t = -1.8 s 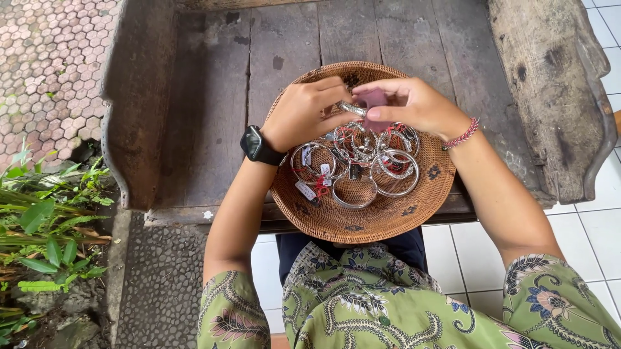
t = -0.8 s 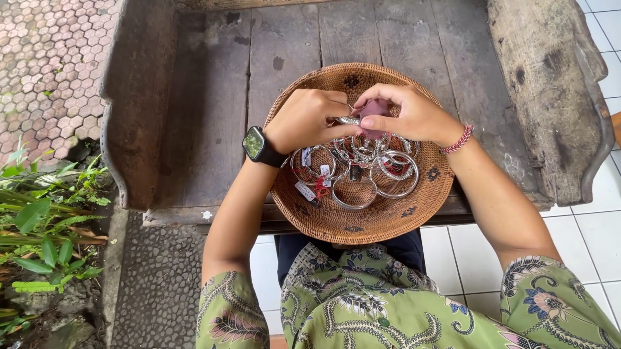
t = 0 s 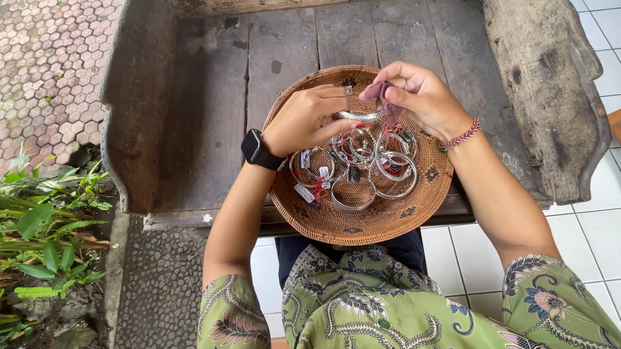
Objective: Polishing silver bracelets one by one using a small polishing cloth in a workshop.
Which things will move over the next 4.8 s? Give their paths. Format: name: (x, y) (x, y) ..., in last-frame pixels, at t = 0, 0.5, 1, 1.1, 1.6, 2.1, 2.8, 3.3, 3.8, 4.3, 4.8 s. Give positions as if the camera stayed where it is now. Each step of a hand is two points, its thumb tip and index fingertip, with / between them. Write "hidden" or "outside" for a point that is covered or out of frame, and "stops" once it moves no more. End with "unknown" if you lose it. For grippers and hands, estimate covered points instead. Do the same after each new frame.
wide silver hinged bracelet: (359, 113) (359, 110) (360, 107) (362, 108) (359, 107) (360, 108) (361, 107) (356, 106) (355, 104) (357, 92) (356, 92)
small maroon polishing cloth: (386, 103) (386, 96) (386, 92) (389, 93) (385, 91) (386, 92) (388, 90) (382, 93) (381, 92) (377, 98) (383, 101)
left hand: (361, 125)/(340, 124) (357, 121)/(340, 119) (354, 115)/(342, 114) (353, 117)/(346, 113) (354, 116)/(341, 113) (353, 116)/(343, 113) (355, 116)/(342, 112) (355, 114)/(341, 113) (355, 113)/(338, 113) (345, 102)/(345, 97) (347, 99)/(351, 89)
right hand: (385, 94)/(377, 86) (384, 92)/(376, 77) (383, 90)/(374, 73) (385, 87)/(377, 73) (383, 91)/(373, 73) (384, 90)/(372, 73) (383, 87)/(371, 73) (379, 98)/(368, 74) (373, 103)/(366, 76) (371, 89)/(367, 94) (374, 90)/(370, 89)

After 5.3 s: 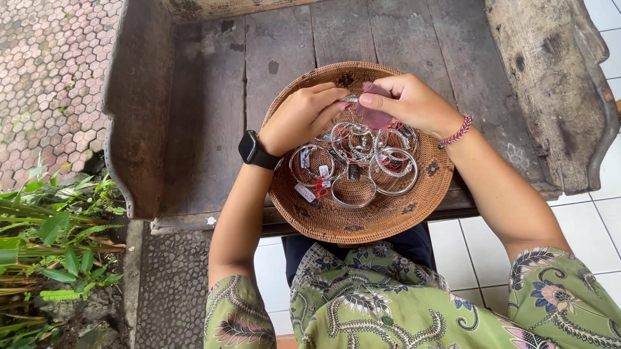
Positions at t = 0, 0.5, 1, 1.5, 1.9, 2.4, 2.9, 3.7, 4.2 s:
wide silver hinged bracelet: (352, 99) (354, 88) (355, 115) (360, 116) (359, 103) (360, 108) (352, 100) (350, 113) (347, 107)
small maroon polishing cloth: (376, 106) (380, 103) (372, 114) (377, 105) (380, 99) (386, 89) (384, 95) (379, 109) (380, 112)
left hand: (346, 103)/(349, 97) (338, 93)/(347, 90) (352, 118)/(357, 116) (357, 128)/(356, 112) (351, 118)/(352, 108) (350, 115)/(352, 113) (343, 106)/(353, 107) (354, 122)/(347, 126) (347, 109)/(340, 119)
right hand: (358, 98)/(364, 111) (370, 89)/(365, 105) (352, 119)/(360, 130) (366, 95)/(362, 106) (373, 84)/(364, 98) (381, 73)/(370, 88) (375, 84)/(369, 92) (359, 96)/(365, 120) (365, 103)/(374, 115)

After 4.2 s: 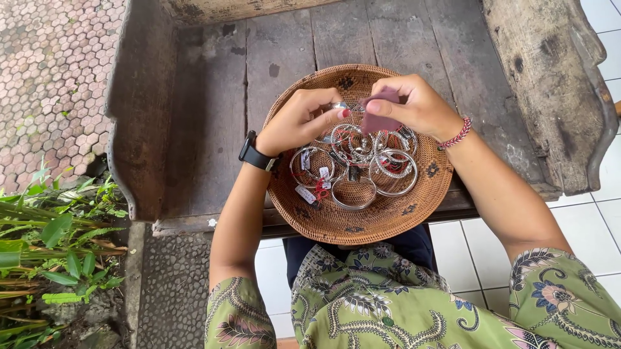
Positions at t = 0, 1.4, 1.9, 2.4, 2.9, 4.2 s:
wide silver hinged bracelet: (347, 108) (352, 115) (352, 116) (349, 120) (342, 122) (333, 111)
small maroon polishing cloth: (380, 112) (382, 115) (380, 114) (371, 116) (366, 119) (365, 109)
left hand: (347, 109)/(340, 119) (347, 113)/(333, 127) (351, 122)/(338, 132) (349, 129)/(346, 138) (359, 128)/(344, 136) (347, 111)/(324, 128)
right hand: (365, 103)/(374, 115) (364, 108)/(367, 120) (360, 112)/(367, 118) (356, 110)/(371, 121) (350, 116)/(368, 123) (359, 109)/(355, 115)

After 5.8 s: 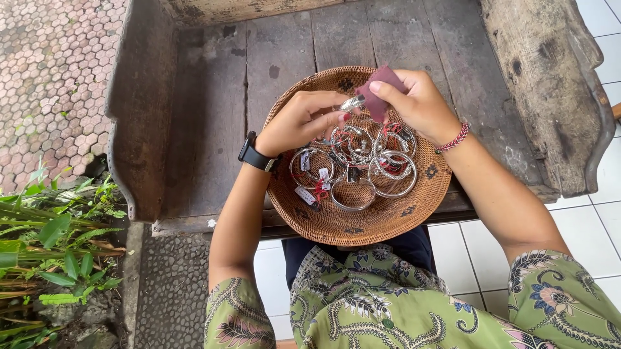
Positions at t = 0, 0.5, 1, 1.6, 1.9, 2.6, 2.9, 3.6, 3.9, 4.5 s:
left hand: (346, 116)/(358, 106) (344, 116)/(358, 111) (346, 112)/(360, 107) (340, 105)/(348, 102) (328, 90)/(340, 97) (337, 98)/(334, 104) (340, 107)/(338, 111) (342, 112)/(342, 116) (348, 118)/(349, 115) (349, 129)/(353, 124)
right hand: (371, 83)/(368, 96) (370, 83)/(365, 99) (371, 85)/(366, 99) (365, 95)/(368, 103) (365, 91)/(354, 81) (373, 86)/(364, 82) (371, 85)/(366, 84) (378, 93)/(366, 82) (382, 92)/(365, 92) (383, 95)/(372, 99)

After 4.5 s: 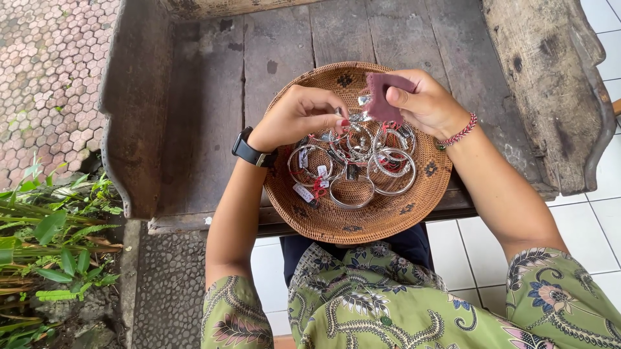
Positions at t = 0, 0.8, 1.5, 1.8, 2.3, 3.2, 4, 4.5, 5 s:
left hand: (348, 125)/(353, 120) (344, 113)/(350, 105) (342, 109)/(348, 103) (348, 121)/(354, 114) (342, 106)/(348, 99) (342, 105)/(347, 99) (340, 102)/(346, 96) (343, 105)/(348, 98) (345, 105)/(344, 107)
right hand: (383, 91)/(371, 95) (387, 89)/(379, 89) (391, 84)/(374, 85) (382, 93)/(369, 100) (386, 89)/(373, 85) (388, 92)/(376, 88) (384, 89)/(374, 87) (383, 86)/(367, 84) (384, 85)/(371, 73)

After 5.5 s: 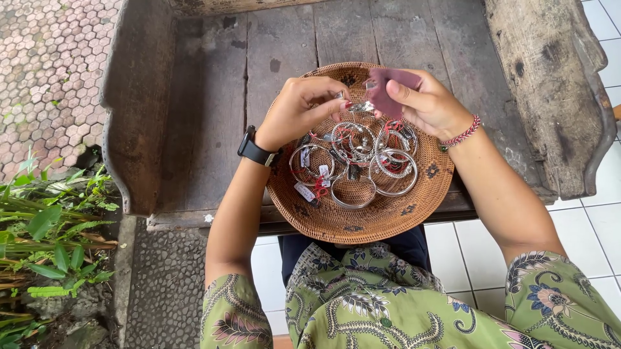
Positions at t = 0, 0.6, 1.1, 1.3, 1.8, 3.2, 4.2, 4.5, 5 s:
wide silver hinged bracelet: (361, 103) (360, 107) (359, 103) (358, 110) (359, 99) (350, 102) (352, 111) (350, 104) (348, 102)
small maroon polishing cloth: (390, 91) (388, 91) (390, 89) (385, 95) (391, 86) (379, 89) stops
left hand: (350, 105)/(348, 107) (349, 109)/(353, 104) (346, 103)/(352, 98) (346, 107)/(352, 103) (347, 102)/(345, 106) (341, 91)/(336, 107) (344, 102)/(349, 102) (338, 91)/(343, 94) (336, 91)/(340, 95)
right hand: (389, 88)/(371, 79) (385, 87)/(368, 85) (384, 84)/(371, 84) (378, 87)/(363, 86) (386, 85)/(374, 82) (372, 88)/(363, 85) (369, 88)/(363, 99) (369, 90)/(360, 96) (368, 89)/(358, 91)

